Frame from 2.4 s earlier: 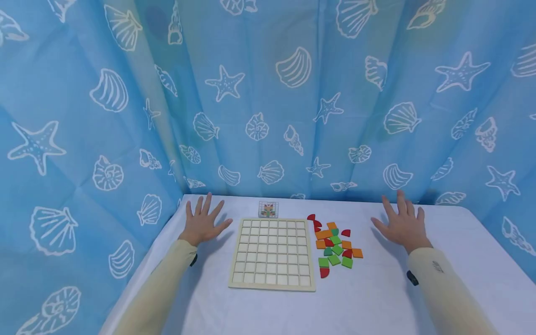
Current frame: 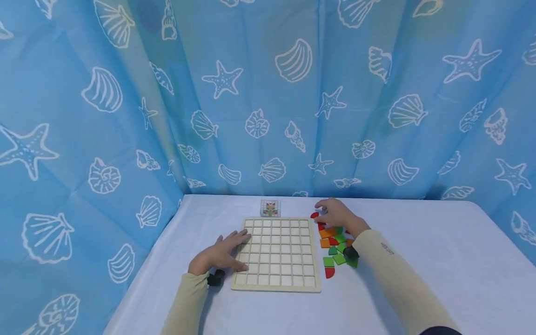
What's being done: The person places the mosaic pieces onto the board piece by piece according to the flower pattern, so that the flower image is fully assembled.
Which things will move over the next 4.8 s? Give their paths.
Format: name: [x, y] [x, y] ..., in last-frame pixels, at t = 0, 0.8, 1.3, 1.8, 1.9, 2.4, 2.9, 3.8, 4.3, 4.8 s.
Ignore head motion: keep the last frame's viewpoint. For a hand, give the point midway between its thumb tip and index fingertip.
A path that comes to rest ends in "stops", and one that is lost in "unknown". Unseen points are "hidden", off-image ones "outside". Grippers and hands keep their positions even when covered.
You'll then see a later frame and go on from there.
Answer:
red quarter-circle mosaic piece: [315, 215] [315, 214] [323, 209] [323, 219] [324, 219] [325, 218] [317, 201] [296, 210] [295, 213] [288, 221]
right hand: [317, 212] [316, 214] [318, 214] [323, 219] [323, 218] [324, 219] [315, 201] [296, 207] [297, 211] [290, 217]

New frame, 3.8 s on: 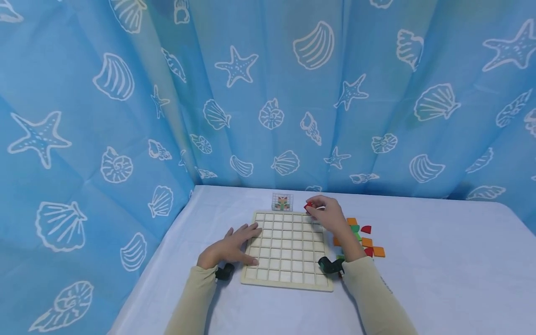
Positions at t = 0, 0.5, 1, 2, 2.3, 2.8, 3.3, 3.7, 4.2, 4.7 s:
red quarter-circle mosaic piece: [309, 206] [308, 209] [301, 217] [298, 227] stops
right hand: [309, 203] [310, 207] [303, 213] [301, 222] stops

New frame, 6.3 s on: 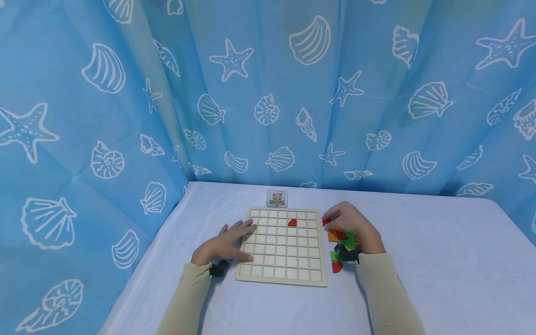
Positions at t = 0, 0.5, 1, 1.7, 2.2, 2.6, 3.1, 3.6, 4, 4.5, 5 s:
red triangle mosaic piece: [326, 221] [326, 219] [325, 220] [324, 218] [322, 208] [314, 204] [303, 198] [289, 208] [283, 217] stops
right hand: [324, 221] [325, 217] [323, 216] [324, 216] [321, 206] [314, 202] [304, 200] [291, 208] [286, 217] [286, 219] [284, 223]

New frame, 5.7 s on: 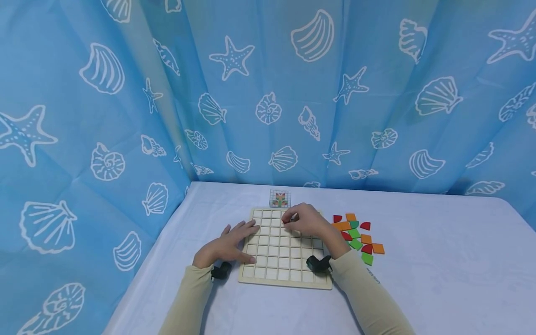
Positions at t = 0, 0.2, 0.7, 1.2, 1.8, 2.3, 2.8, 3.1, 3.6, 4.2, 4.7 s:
right hand: [286, 223] [287, 223] [287, 223] [292, 214] [316, 200] [333, 200] [337, 204] [337, 206] [336, 210] stops

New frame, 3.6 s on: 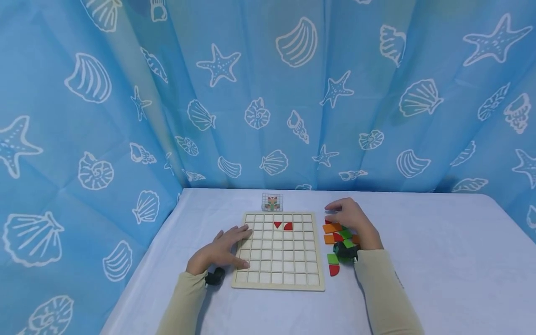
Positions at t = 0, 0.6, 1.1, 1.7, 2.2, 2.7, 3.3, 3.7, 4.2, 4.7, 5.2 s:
red quarter-circle mosaic piece: [328, 221] [328, 220] [326, 215] [328, 214] [328, 206] [311, 197] [284, 201] [273, 200] [284, 201] [275, 206] [272, 209]
right hand: [327, 211] [328, 215] [325, 213] [327, 215] [327, 205] [307, 196] [286, 200] [277, 201] [283, 201] [277, 205] [274, 208]

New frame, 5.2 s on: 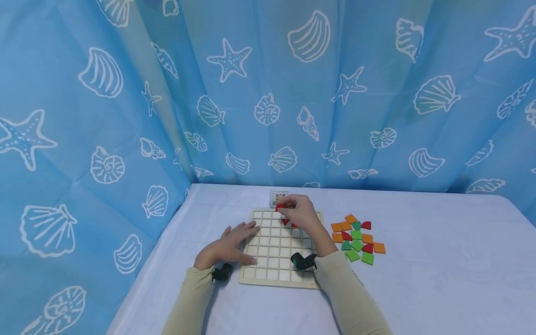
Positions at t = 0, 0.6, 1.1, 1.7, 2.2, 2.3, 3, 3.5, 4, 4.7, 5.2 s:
red quarter-circle mosaic piece: [281, 207] [280, 206] [284, 200] [275, 215] [274, 221] stops
right hand: [282, 205] [282, 202] [285, 200] [278, 212] [278, 218] [278, 218] [276, 221] [279, 216] [288, 214] [286, 214] [295, 204]

